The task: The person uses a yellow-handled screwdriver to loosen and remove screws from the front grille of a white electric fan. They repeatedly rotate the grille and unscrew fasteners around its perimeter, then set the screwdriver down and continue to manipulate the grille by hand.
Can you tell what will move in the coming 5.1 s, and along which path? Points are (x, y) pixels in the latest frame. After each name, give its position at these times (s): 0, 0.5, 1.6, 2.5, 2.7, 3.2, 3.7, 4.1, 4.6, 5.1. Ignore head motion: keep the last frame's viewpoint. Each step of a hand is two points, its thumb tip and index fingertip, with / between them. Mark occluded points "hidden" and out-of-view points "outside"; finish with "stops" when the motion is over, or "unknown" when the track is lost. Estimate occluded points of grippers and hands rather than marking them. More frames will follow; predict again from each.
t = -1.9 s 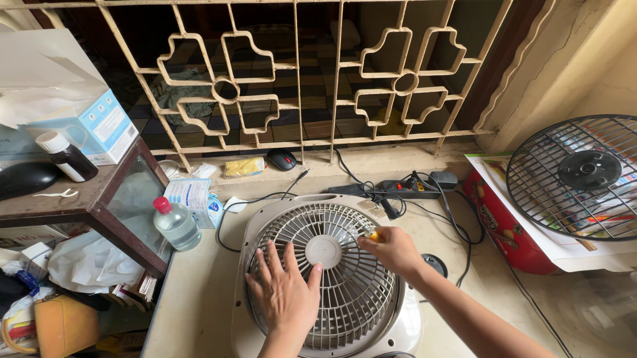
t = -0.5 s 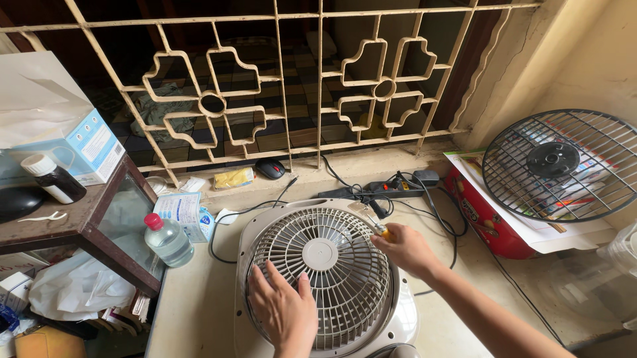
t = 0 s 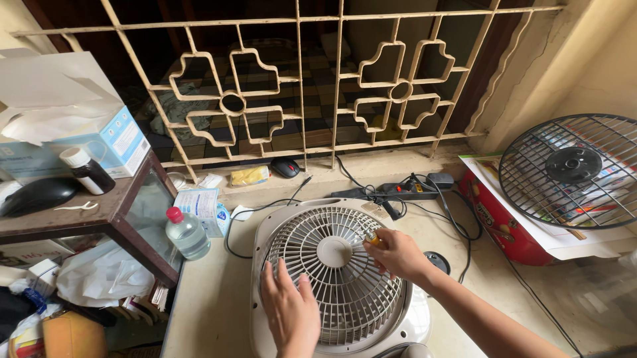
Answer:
yellow-handled screwdriver: (373, 241) (414, 236) (421, 265) (416, 257) (416, 255) (414, 249) (428, 245) (433, 246) (411, 237) (383, 243)
left hand: (302, 275)/(277, 261) (264, 297)/(242, 276) (267, 309)/(242, 289) (271, 322)/(245, 305) (276, 326)/(246, 307) (279, 328)/(246, 307) (279, 330)/(247, 314) (286, 336)/(251, 323) (293, 337)/(253, 327) (295, 338)/(258, 328)
right hand: (365, 245)/(375, 255) (407, 241)/(410, 228) (407, 272)/(414, 273) (408, 265)/(414, 255) (408, 264)/(414, 254) (403, 253)/(410, 253) (417, 248)/(422, 253) (420, 252)/(423, 254) (404, 243)/(408, 235) (374, 246)/(375, 233)

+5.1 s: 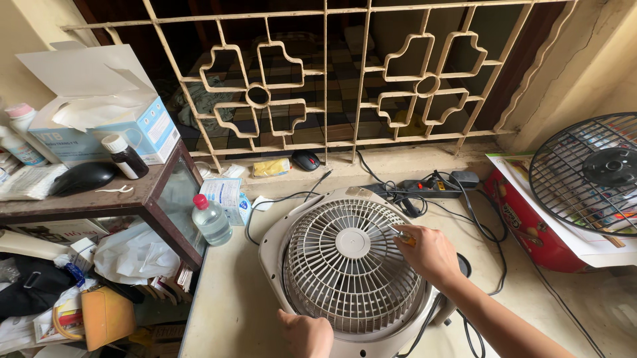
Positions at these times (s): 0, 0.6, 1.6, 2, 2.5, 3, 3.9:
left hand: (312, 324)/(277, 312) (322, 333)/(285, 324) (331, 336)/(292, 329) (333, 337)/(293, 331) (337, 339)/(297, 334) (339, 339)/(298, 335) (350, 338)/(305, 344)

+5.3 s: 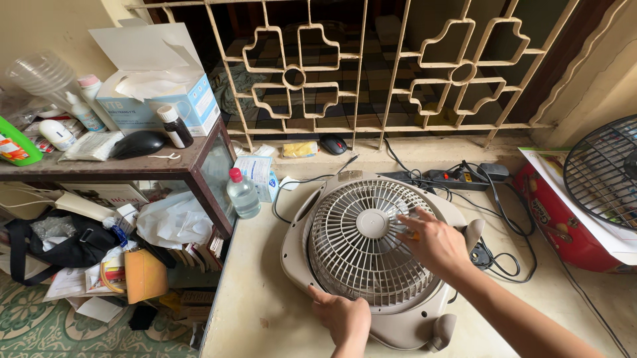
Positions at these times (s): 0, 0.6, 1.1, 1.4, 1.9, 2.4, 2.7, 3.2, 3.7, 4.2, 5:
yellow-handled screwdriver: (410, 233) (397, 229) (371, 238) (355, 232) (321, 238) (293, 249) (292, 253) (292, 256) stops
left hand: (354, 302)/(306, 289) (321, 271)/(300, 259) (336, 235)/(337, 237) (341, 230)/(345, 244) (308, 232)/(308, 233) (287, 237)/(284, 235) (287, 238)/(280, 233) (292, 250)/(286, 242) (295, 249)/(289, 241) stops
right hand: (400, 237)/(399, 217) (391, 226)/(401, 224) (371, 219)/(376, 229) (361, 217)/(359, 222) (338, 235)/(334, 226) (337, 254)/(330, 234) (337, 253)/(331, 221) (345, 250)/(343, 218) stops

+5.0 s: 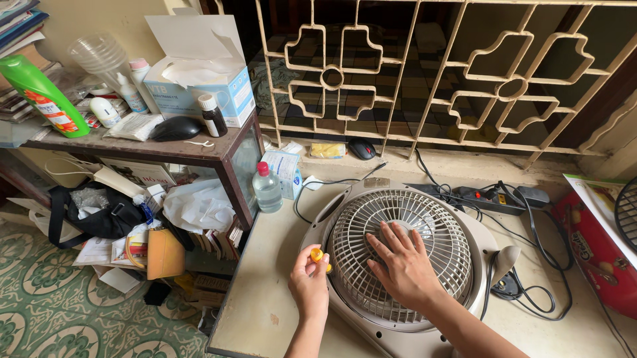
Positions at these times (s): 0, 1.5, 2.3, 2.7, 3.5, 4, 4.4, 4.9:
left hand: (325, 256)/(319, 247) (319, 260)/(323, 239) (324, 257)/(331, 242) (329, 257)/(330, 245) (334, 255)/(325, 251) (335, 253)/(321, 256) stops

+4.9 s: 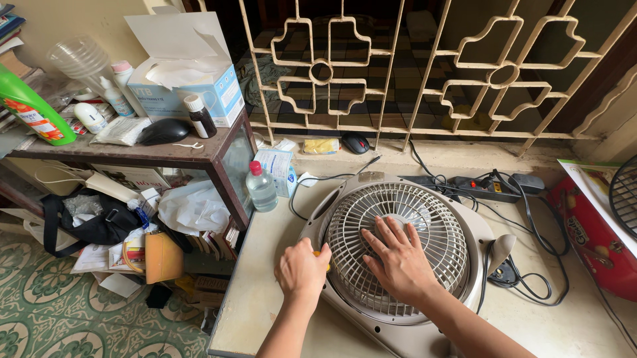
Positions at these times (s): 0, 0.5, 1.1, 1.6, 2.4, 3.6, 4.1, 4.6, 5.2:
left hand: (327, 245)/(312, 255) (328, 244)/(313, 254) (341, 244)/(328, 252) (323, 255)/(321, 251) (330, 254)/(321, 255) (332, 253)/(319, 265) (332, 255)/(325, 245) (322, 255)/(324, 242) (310, 264)/(322, 245)

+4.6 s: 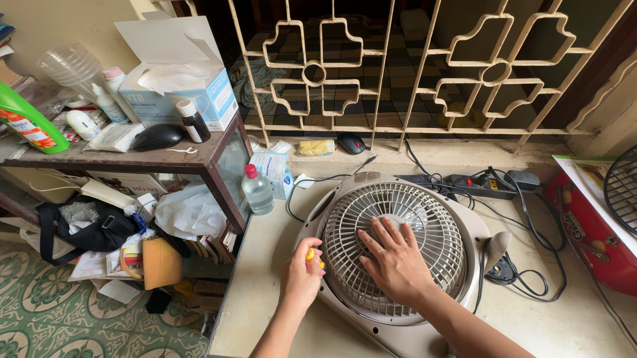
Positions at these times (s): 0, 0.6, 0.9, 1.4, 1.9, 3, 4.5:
left hand: (317, 256)/(319, 243) (306, 265)/(317, 246) (313, 260)/(317, 250) (324, 257)/(314, 257) (328, 253)/(312, 256) (333, 249)/(323, 256) (328, 256)/(313, 260)

